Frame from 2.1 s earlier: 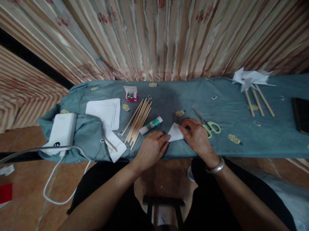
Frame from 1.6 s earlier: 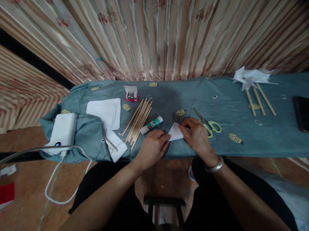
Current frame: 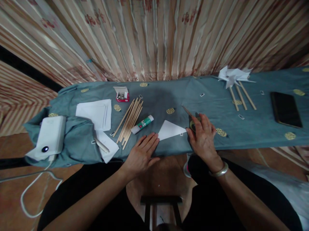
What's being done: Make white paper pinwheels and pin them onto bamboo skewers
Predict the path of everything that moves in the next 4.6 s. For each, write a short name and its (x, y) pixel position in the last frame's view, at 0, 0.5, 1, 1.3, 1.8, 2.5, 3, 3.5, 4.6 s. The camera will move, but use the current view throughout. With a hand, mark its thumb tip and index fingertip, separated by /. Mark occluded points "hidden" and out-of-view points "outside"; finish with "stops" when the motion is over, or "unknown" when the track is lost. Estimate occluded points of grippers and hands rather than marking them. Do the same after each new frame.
left hand: (160, 158)/(160, 140) (156, 158)/(157, 143) (158, 151)/(157, 142) (160, 146)/(159, 136) (168, 139)/(176, 123) (169, 137)/(172, 135) (162, 145)/(167, 141) (165, 145)/(168, 143) (164, 154)/(171, 142)
right hand: (188, 129)/(192, 117) (182, 129)/(181, 120) (173, 131)/(174, 124) (174, 130)/(175, 123) (179, 130)/(178, 131) (184, 135)/(178, 132) (185, 143)/(177, 135) (180, 142)/(178, 142) (170, 132)/(168, 127)

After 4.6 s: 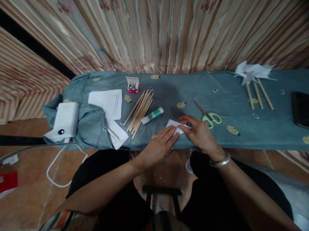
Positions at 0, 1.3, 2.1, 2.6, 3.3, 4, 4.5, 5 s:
white paper square: (176, 126) (176, 127) (177, 127) (175, 129) (174, 129) (174, 114) (173, 107) (165, 99)
green-handled scissors: (207, 116) (207, 116) (207, 116) (207, 116) (207, 116) (207, 116) (207, 114) (200, 116)
left hand: (172, 146)/(180, 135) (172, 148)/(179, 136) (171, 149)/(177, 136) (157, 150)/(165, 142) (154, 150)/(163, 143) (164, 117)/(166, 124) (164, 109)/(159, 119) (156, 102)/(149, 113)
right hand: (180, 125)/(178, 120) (178, 125)/(177, 120) (181, 131)/(182, 119) (191, 126)/(186, 120) (186, 128)/(183, 125) (186, 118)/(186, 118) (209, 112)/(207, 109) (203, 120)/(203, 116)

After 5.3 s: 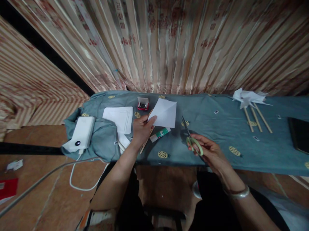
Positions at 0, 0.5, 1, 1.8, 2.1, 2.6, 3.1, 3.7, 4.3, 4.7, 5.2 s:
white paper square: (164, 114) (170, 115) (173, 117) (173, 117) (174, 117) (174, 117) (176, 120) (177, 122) (177, 122) (177, 122) (172, 116)
green-handled scissors: (190, 138) (186, 144) (188, 145) (188, 145) (187, 145) (187, 145) (187, 145) (188, 145) (188, 145) (187, 145) (199, 144)
left hand: (157, 116)/(152, 126) (161, 119)/(155, 128) (165, 120)/(158, 129) (165, 121)/(158, 130) (165, 121)/(159, 130) (165, 121)/(159, 130) (167, 123)/(161, 132) (168, 124)/(161, 133) (169, 124)/(162, 134) (169, 125)/(161, 134) (164, 121)/(160, 129)
right hand: (193, 145)/(189, 137) (186, 151)/(177, 144) (189, 151)/(179, 145) (188, 150)/(179, 144) (186, 150)/(179, 145) (186, 152)/(179, 146) (186, 151)/(180, 146) (186, 151)/(180, 147) (186, 151)/(181, 147) (185, 151)/(180, 147) (199, 150)/(191, 146)

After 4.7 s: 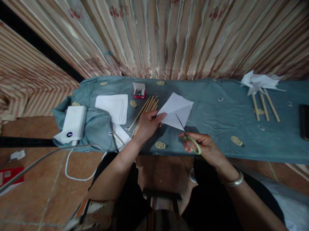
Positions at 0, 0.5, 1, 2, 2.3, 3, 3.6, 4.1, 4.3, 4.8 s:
white paper square: (176, 111) (170, 104) (182, 124) (196, 119) (185, 122) (186, 118) (172, 107) (189, 119) (189, 113) (176, 103)
green-handled scissors: (186, 135) (199, 134) (214, 118) (216, 117) (203, 120) (202, 122) (197, 130) (211, 123) (210, 120) (200, 124)
left hand: (166, 114)/(158, 124) (161, 109)/(156, 119) (174, 124)/(165, 132) (180, 131)/(176, 119) (181, 128)/(181, 123) (183, 129)/(181, 125) (173, 115)/(169, 114) (183, 125)/(178, 121) (191, 125)/(184, 120) (178, 111)/(173, 109)
right hand: (183, 142)/(178, 138) (199, 141)/(190, 137) (200, 126)/(205, 115) (202, 121)/(208, 117) (191, 123)/(196, 120) (191, 124)/(195, 126) (190, 132)/(187, 129) (195, 129)/(198, 123) (196, 124)/(199, 118) (197, 124)/(189, 124)

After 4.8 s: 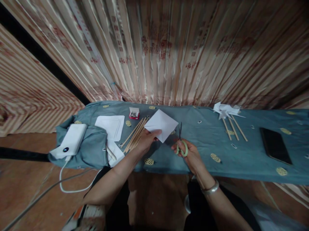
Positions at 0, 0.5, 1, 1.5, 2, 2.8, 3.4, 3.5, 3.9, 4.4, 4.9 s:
white paper square: (162, 124) (162, 124) (165, 127) (166, 128) (166, 127) (166, 127) (167, 129) (168, 129) (169, 130) stops
green-handled scissors: (181, 142) (171, 157) (172, 156) stops
left hand: (163, 131)/(160, 129) (165, 131)/(162, 129) (167, 134)/(166, 134) (169, 134)/(166, 135) (168, 133)/(166, 135) (167, 136)/(166, 135) (168, 137)/(167, 136) (168, 137)/(167, 136) (169, 138)/(168, 136) stops
right hand: (177, 141)/(173, 142) (166, 161)/(164, 158) (168, 160)/(165, 159) (168, 161)/(165, 159) (167, 162)/(166, 160) (167, 161)/(167, 160) (167, 160)/(167, 160) stops

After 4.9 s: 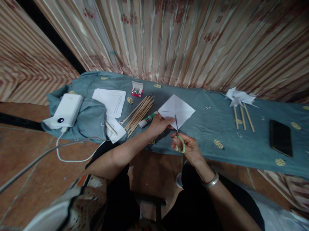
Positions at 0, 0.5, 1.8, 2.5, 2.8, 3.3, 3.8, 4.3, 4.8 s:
white paper square: (176, 111) (176, 111) (175, 109) (179, 111) (183, 126) (191, 115) (177, 111) (169, 104) (171, 105)
green-handled scissors: (178, 136) (178, 136) (178, 136) (203, 126) (209, 125) (209, 123) (195, 124) (178, 136) (177, 135)
left hand: (176, 120)/(174, 119) (176, 119)/(174, 119) (174, 118)/(173, 117) (172, 119)/(174, 116) (173, 131)/(174, 132) (183, 116)/(184, 119) (173, 108)/(175, 108) (166, 101)/(166, 102) (166, 104)/(167, 102)
right hand: (173, 138)/(171, 139) (171, 139)/(171, 139) (172, 138)/(171, 140) (198, 125)/(192, 126) (195, 127)/(199, 122) (195, 122)/(201, 122) (188, 123)/(187, 124) (174, 140)/(168, 138) (173, 139)/(168, 138)

